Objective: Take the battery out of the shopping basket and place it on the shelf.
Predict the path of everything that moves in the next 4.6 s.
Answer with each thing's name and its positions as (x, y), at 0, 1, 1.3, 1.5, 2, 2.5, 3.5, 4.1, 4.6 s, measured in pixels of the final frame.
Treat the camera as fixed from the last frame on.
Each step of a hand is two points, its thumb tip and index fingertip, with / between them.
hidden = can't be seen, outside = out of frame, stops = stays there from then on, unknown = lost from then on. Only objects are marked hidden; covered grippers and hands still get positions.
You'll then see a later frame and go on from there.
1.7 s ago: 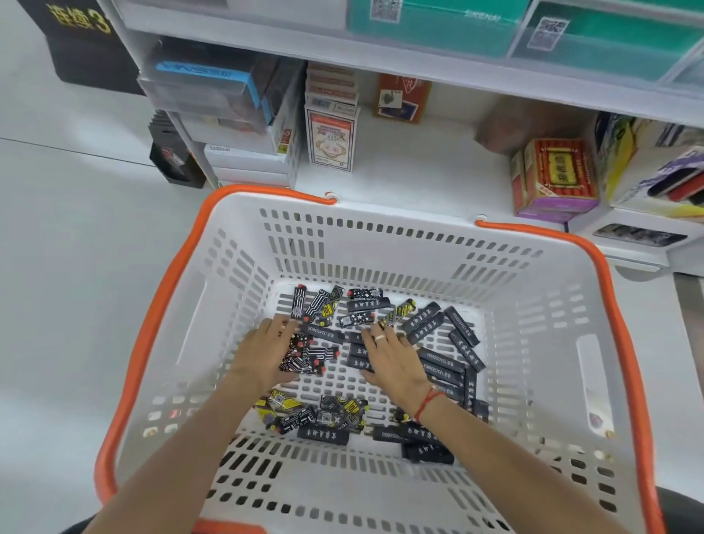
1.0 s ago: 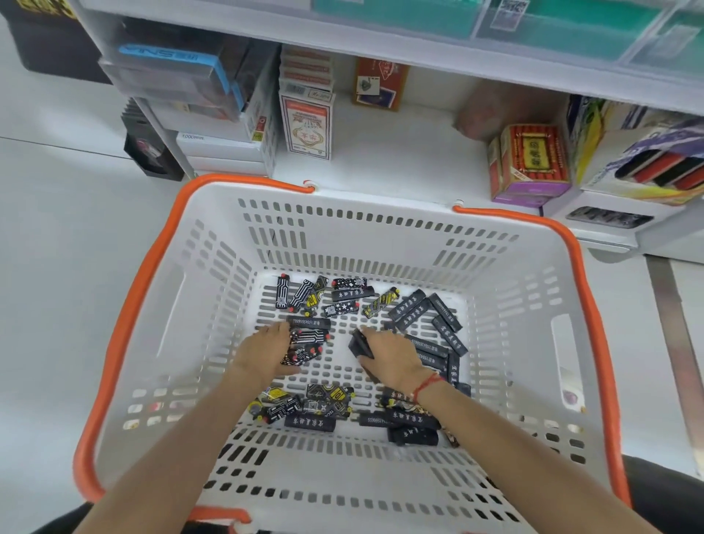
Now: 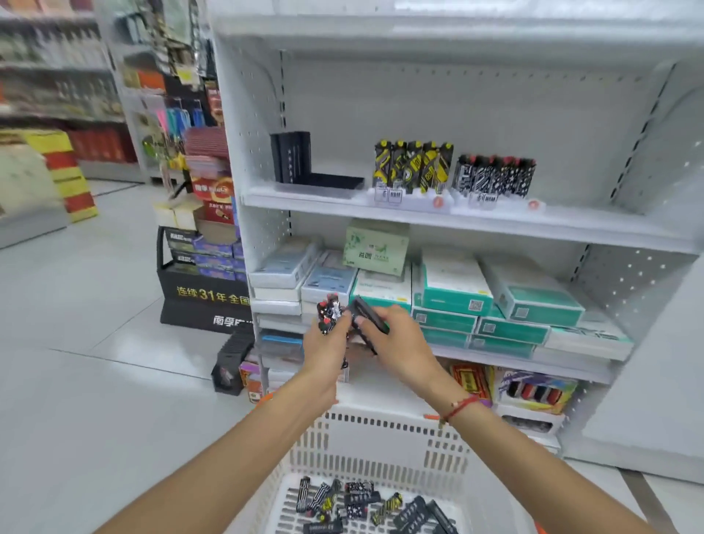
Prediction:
black lighter with white lettering: (372, 316) (310, 155) (313, 153) (310, 150) (302, 151) (291, 142) hidden hidden hidden
black lighter with white lettering: (364, 330) (261, 185) (261, 185) (258, 185) (263, 184) (268, 176) (295, 154) (297, 152) hidden
bunch of black-and-white patterned lighters with red buttons: (330, 315) (223, 183) (222, 182) (218, 183) (223, 183) (230, 174) (230, 185) (222, 184) (242, 176)
left hand: (347, 311)/(353, 310) (242, 169)/(232, 164) (239, 167)/(228, 164) (234, 167)/(227, 168) (240, 166)/(234, 170) (244, 157)/(238, 159) (244, 175)/(236, 169) (232, 159)/(242, 166) (259, 160)/(267, 156)
right hand: (355, 315)/(353, 333) (310, 144)/(314, 137) (301, 136)/(311, 141) (296, 141)/(309, 143) (297, 146)/(303, 127) (296, 120)/(298, 119) (294, 150)/(301, 142) (292, 149)/(297, 134) (294, 128)/(297, 115)

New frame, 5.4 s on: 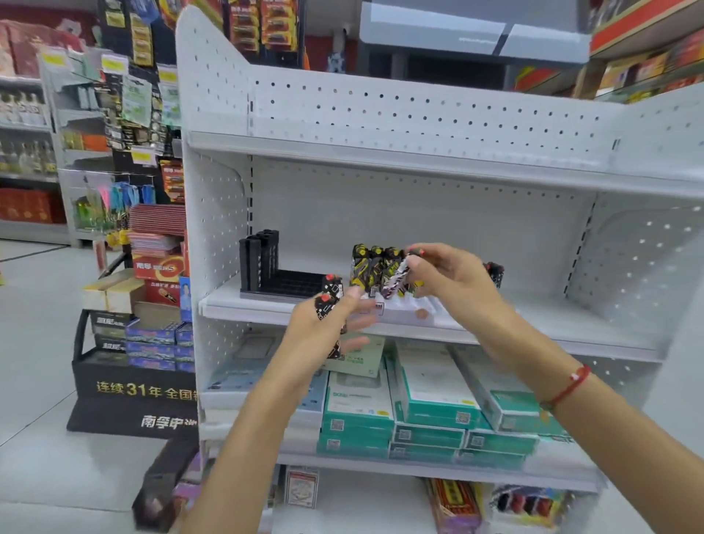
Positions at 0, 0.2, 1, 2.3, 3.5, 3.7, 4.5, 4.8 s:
bunch of black-and-white patterned lighters with red buttons: (329, 306) (346, 304) (390, 332) (449, 303) (459, 281) (455, 282) (444, 283) (444, 283)
black-and-white patterned lighter with red button: (397, 276) (489, 258) (493, 280) (502, 282) hidden hidden hidden hidden
black-and-white patterned lighter with red button: hidden hidden hidden (518, 282) (505, 286) stops
left hand: (360, 285)/(372, 287) (368, 282)/(369, 301) (413, 299)/(427, 319) (464, 253)/(458, 275) (474, 274)/(463, 262) (473, 273)/(456, 265) (488, 357)/(467, 347) outside
right hand: (403, 257)/(396, 251) (496, 238)/(503, 226) (487, 276)/(491, 267) (522, 260)/(528, 259) (503, 290)/(501, 263) (503, 290)/(503, 263) (504, 384)/(486, 374) outside

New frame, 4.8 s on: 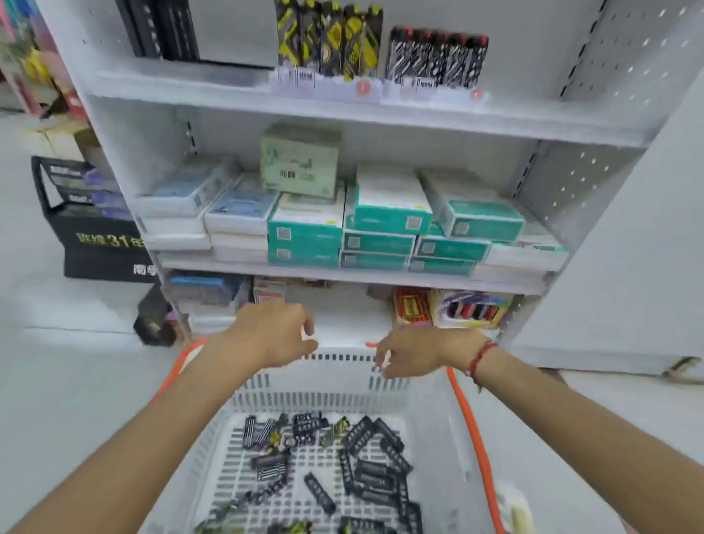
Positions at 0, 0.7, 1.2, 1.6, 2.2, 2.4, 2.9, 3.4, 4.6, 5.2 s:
black lighter with white lettering: hidden (367, 476) (360, 475) (376, 472) (354, 432) (343, 394) (341, 309) (306, 226) (303, 463) (303, 450)
black lighter with white lettering: hidden hidden (279, 460) (285, 478) (293, 410) (290, 375) (270, 295) (219, 222) (295, 440) (291, 425)
black-and-white striped lighters with red buttons: hidden (275, 475) (277, 479) (288, 460) (307, 430) (305, 396) (272, 328) (241, 254) hidden hidden
left hand: (319, 339)/(313, 329) (279, 486)/(273, 440) (276, 489)/(267, 444) (273, 495)/(271, 458) (319, 418)/(300, 419) (323, 374)/(320, 385) (298, 302)/(306, 310) (254, 222)/(275, 237) (293, 427)/(313, 439) (287, 416)/(308, 432)
right hand: (380, 372)/(377, 365) (363, 493)/(366, 437) (368, 485)/(357, 453) (368, 479)/(373, 466) (338, 406)/(331, 423) (331, 366)/(326, 373) (312, 270)/(310, 284) (271, 181)/(278, 197) (304, 447)/(304, 452) (303, 432)/(307, 430)

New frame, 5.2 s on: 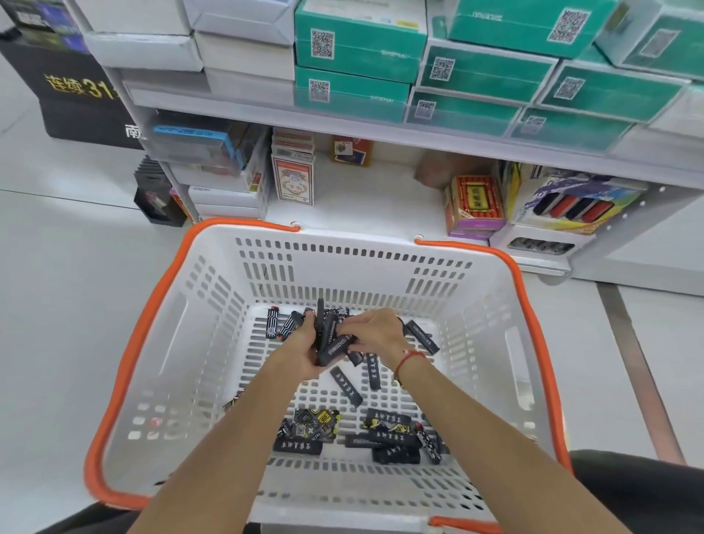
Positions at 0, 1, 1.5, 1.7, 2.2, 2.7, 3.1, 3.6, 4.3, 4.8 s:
black lighter with white lettering: (334, 349) (345, 346) (336, 332) (317, 278) (252, 200) (278, 232) hidden hidden hidden hidden
black lighter with white lettering: (320, 322) (306, 306) (298, 297) (249, 244) (237, 203) (218, 142) hidden hidden hidden hidden
black-and-white striped lighters with red buttons: hidden hidden (314, 313) (278, 260) (246, 172) (263, 187) hidden hidden hidden hidden
left hand: (315, 313)/(339, 331) (333, 320)/(352, 341) (315, 287)/(341, 310) (270, 234)/(308, 256) (226, 110)/(290, 161) (260, 155)/(278, 167) unknown
right hand: (334, 331)/(338, 329) (331, 317)/(349, 311) (332, 312)/(336, 308) (325, 265)/(326, 267) (247, 159)/(270, 161) (271, 184)/(279, 192) unknown

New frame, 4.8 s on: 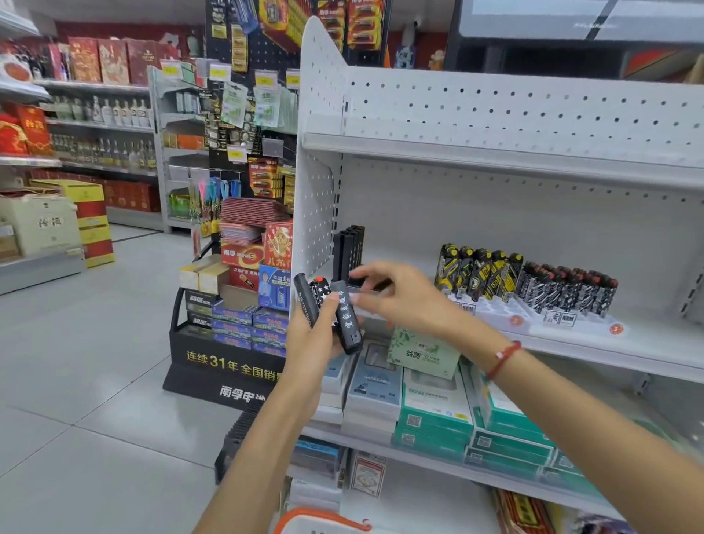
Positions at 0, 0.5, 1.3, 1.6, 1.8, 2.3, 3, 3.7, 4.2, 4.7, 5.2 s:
black lighter with white lettering: (345, 319) (368, 303) (374, 247) (367, 243) (370, 245) (366, 246) (366, 245) hidden hidden hidden hidden
black lighter with white lettering: hidden (370, 330) (328, 315) (326, 316) (325, 317) (327, 316) (362, 288) (372, 250) (361, 248) stops
black lighter with white lettering: (306, 299) (331, 295) (290, 282) (290, 283) (288, 283) (291, 283) (310, 281) (281, 278) (285, 279) (292, 279) (353, 306)
black-and-white striped lighters with red buttons: (320, 295) (343, 289) (302, 277) (303, 278) (300, 278) (303, 278) (328, 282) (300, 286) (304, 289) (310, 289) (368, 314)
left hand: (338, 293)/(339, 285) (353, 286)/(353, 284) (311, 274)/(310, 268) (312, 274)/(312, 270) (310, 275)/(309, 269) (315, 276)/(314, 272) (337, 269)/(340, 263) (305, 270)/(311, 269) (310, 273)/(314, 270) (316, 275)/(320, 273) (379, 304)/(380, 302)
right hand: (348, 290)/(345, 273) (365, 298)/(364, 287) (361, 260)/(371, 254) (360, 254)/(369, 250) (360, 256)/(371, 256) (366, 251)/(368, 226) (373, 293)/(371, 284) (369, 233)/(381, 230) (360, 232)/(365, 223) (364, 239)/(368, 226) (354, 283)/(343, 286)

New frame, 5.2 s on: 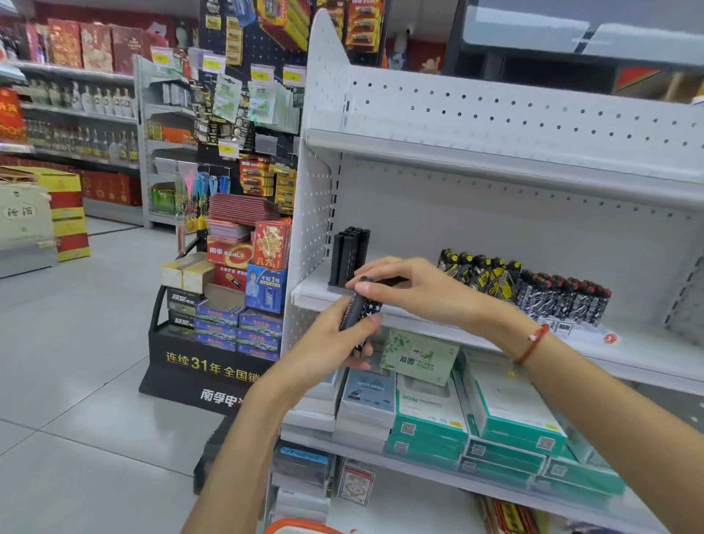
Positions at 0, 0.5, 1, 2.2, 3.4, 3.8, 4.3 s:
black lighter with white lettering: (353, 310) (369, 247) (359, 254) stops
black-and-white striped lighters with red buttons: (368, 319) (313, 297) (312, 291) (525, 315) (601, 282) (592, 303) (575, 303)
black-and-white patterned lighter with red button: hidden hidden hidden (593, 299) (604, 309) stops
left hand: (381, 309)/(381, 306) (329, 289)/(332, 295) (327, 285)/(330, 280) (536, 304)/(534, 305) (620, 275)/(611, 260) (611, 300)/(602, 279) (596, 296)/(587, 274)
right hand: (356, 286)/(344, 289) (370, 232)/(379, 223) (361, 241)/(362, 230) (611, 283)/(621, 278) (662, 342)/(643, 347) (680, 360)/(653, 357) (676, 359)/(650, 355)

